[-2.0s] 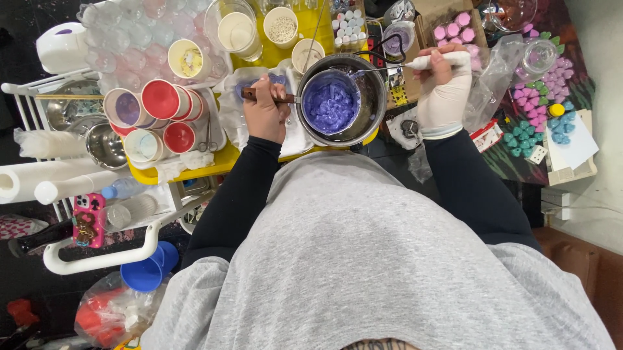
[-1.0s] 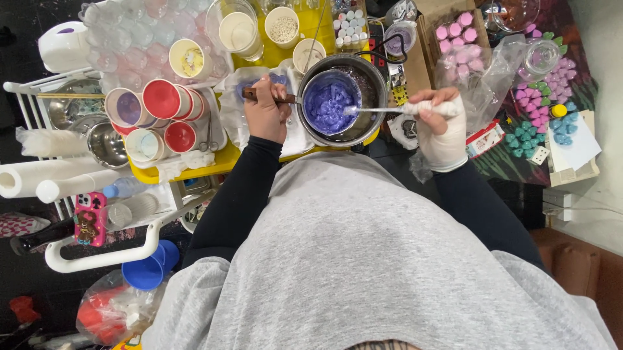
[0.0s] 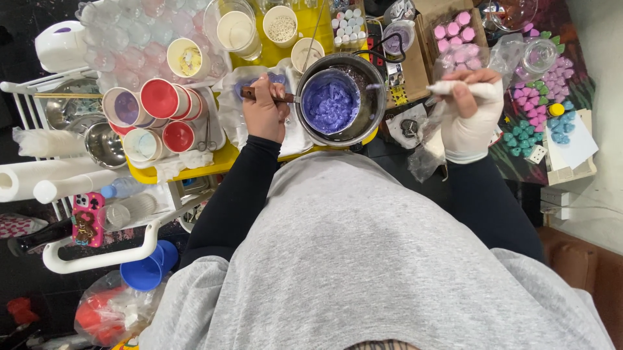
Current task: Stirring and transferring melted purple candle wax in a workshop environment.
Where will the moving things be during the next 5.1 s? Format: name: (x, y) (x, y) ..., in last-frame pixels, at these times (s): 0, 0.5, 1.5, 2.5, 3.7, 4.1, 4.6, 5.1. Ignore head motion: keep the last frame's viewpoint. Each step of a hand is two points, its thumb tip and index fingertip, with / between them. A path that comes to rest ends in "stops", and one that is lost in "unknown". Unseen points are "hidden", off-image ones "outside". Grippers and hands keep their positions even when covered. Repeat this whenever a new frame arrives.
small metal wax pot with wooden handle: (328, 101) (327, 101) (326, 102) (323, 99) (306, 91) (318, 98) (322, 102) (323, 100)
long metal spoon with white wrapped handle: (428, 87) (399, 67) (417, 70) (429, 77) (418, 81) (416, 80) (388, 92) (376, 83)
left hand: (261, 75)/(271, 94) (260, 75)/(270, 94) (260, 76)/(269, 95) (248, 66)/(258, 86) (219, 57)/(233, 78) (240, 74)/(252, 95) (250, 80)/(263, 98) (250, 81)/(263, 97)
right hand: (454, 86)/(466, 80) (427, 54)/(430, 55) (452, 55)/(453, 57) (473, 75)/(469, 72) (465, 78)/(456, 78) (463, 80)/(456, 78) (410, 102)/(419, 92) (382, 95)/(391, 85)

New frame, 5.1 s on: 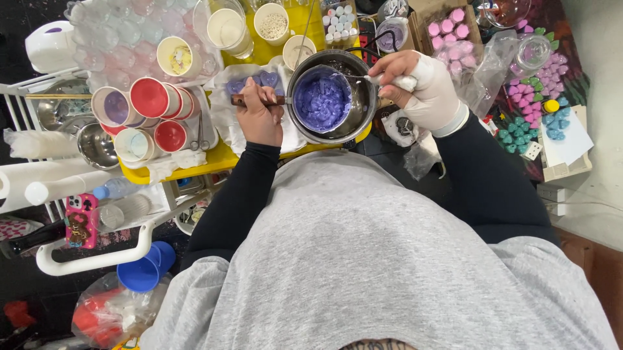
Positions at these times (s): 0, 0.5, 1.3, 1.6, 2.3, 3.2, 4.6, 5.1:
small metal wax pot with wooden handle: (320, 99) (324, 99) (335, 101) (339, 103) (337, 104) stops
long metal spoon with white wrapped handle: (372, 80) (379, 106) (392, 94) (404, 102) (404, 101) (422, 102) (422, 71) (393, 82)
left hand: (246, 81)/(260, 97) (253, 81)/(265, 98) (267, 83)/(280, 100) (269, 83)/(282, 101) (268, 84)/(280, 102) stops
right hand: (379, 92)/(387, 82) (382, 104)/(394, 106) (411, 103)/(420, 94) (426, 99)/(445, 89) (421, 110)/(443, 102) (440, 106)/(465, 100) (461, 45)/(467, 26) (392, 96)/(394, 75)

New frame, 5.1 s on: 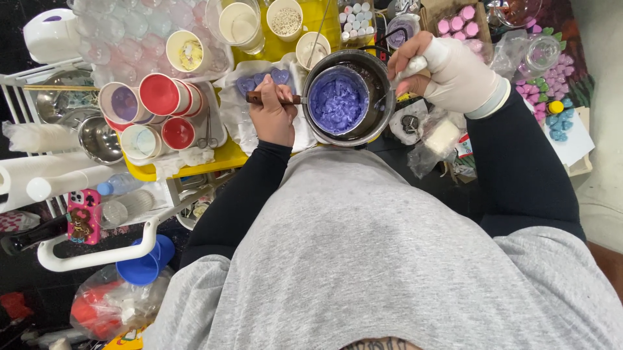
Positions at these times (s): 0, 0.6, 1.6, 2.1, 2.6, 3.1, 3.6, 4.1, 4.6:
long metal spoon with white wrapped handle: (399, 77) (402, 81) (437, 54) (388, 95) (374, 113) (369, 112) (373, 106) (371, 109) (386, 85)
right hand: (397, 92)/(400, 70) (401, 97)/(403, 72) (466, 27)/(477, 17) (397, 107)/(408, 95) (387, 102)/(396, 110) (372, 94)/(381, 103) (368, 104)/(387, 105) (377, 90)/(387, 101) (398, 77)/(412, 67)

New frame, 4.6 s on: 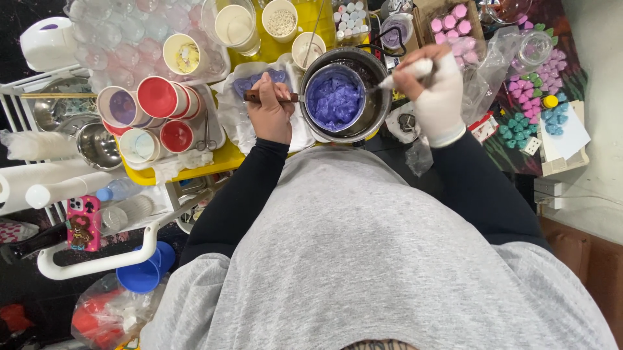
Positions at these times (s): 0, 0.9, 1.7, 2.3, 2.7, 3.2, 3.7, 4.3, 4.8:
long metal spoon with white wrapped handle: (384, 85) (341, 79) (305, 87) (302, 87) (299, 83) (300, 82) (298, 75) stops
left hand: (264, 75)/(276, 95) (248, 96)/(236, 92) (314, 88)/(300, 76) (306, 85)/(294, 78) (302, 77)/(285, 82) (302, 74)/(284, 79) (302, 71)/(284, 75) (301, 66)/(284, 68) (301, 65)/(283, 70)
right hand: (396, 76)/(409, 66) (345, 81)/(353, 53) (362, 73)/(354, 48) (377, 102)/(360, 59) (377, 126)/(373, 74) (364, 155)/(380, 96) (377, 147)/(380, 91) (370, 143)/(376, 78) (371, 142)/(371, 78)

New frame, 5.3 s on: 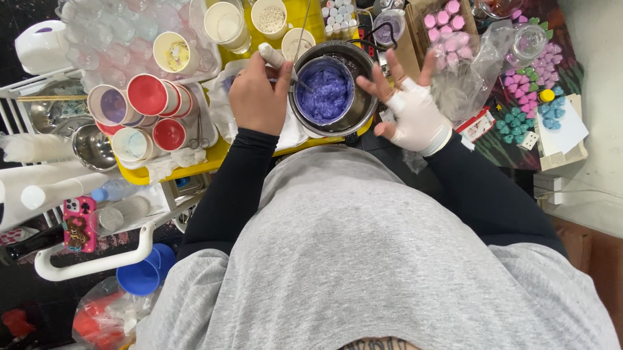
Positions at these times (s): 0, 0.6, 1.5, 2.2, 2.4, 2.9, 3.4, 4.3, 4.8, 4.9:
right hand: (370, 130)/(367, 69) (359, 155)/(355, 94) (364, 142)/(360, 87) (361, 103)/(361, 40) (363, 113)/(360, 52) (366, 124)/(351, 66) (354, 121)/(343, 65) (369, 126)/(351, 73) (376, 128)/(358, 73) (388, 116)/(368, 59)

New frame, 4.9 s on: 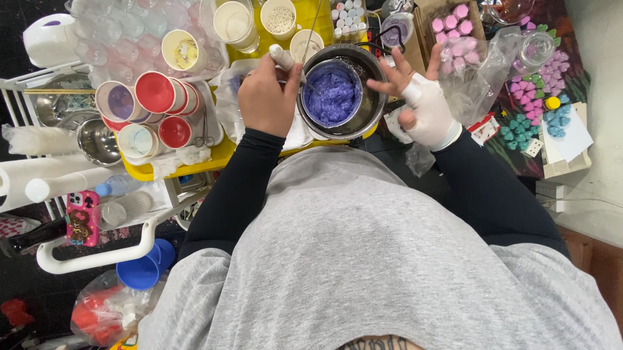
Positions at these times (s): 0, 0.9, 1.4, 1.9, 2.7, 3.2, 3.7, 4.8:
small metal wax pot with wooden handle: (331, 93) (331, 93) (331, 93) (330, 96) (314, 104) (319, 96) stops
long metal spoon with white wrapped handle: (297, 73) (305, 72) (307, 56) (371, 87) (317, 75) (343, 99) (330, 67) (331, 77)
left hand: (300, 66)/(284, 72) (309, 73)/(289, 66) (310, 86)/(284, 57) (290, 100)/(283, 95) (289, 96)/(289, 93) stops
right hand: (395, 119)/(376, 63) (386, 68)/(383, 61) (297, 65)/(306, 44) (360, 94)/(369, 84) (300, 73)/(311, 65) (329, 110)/(334, 100) (313, 53)/(327, 49) (315, 75)/(328, 67)

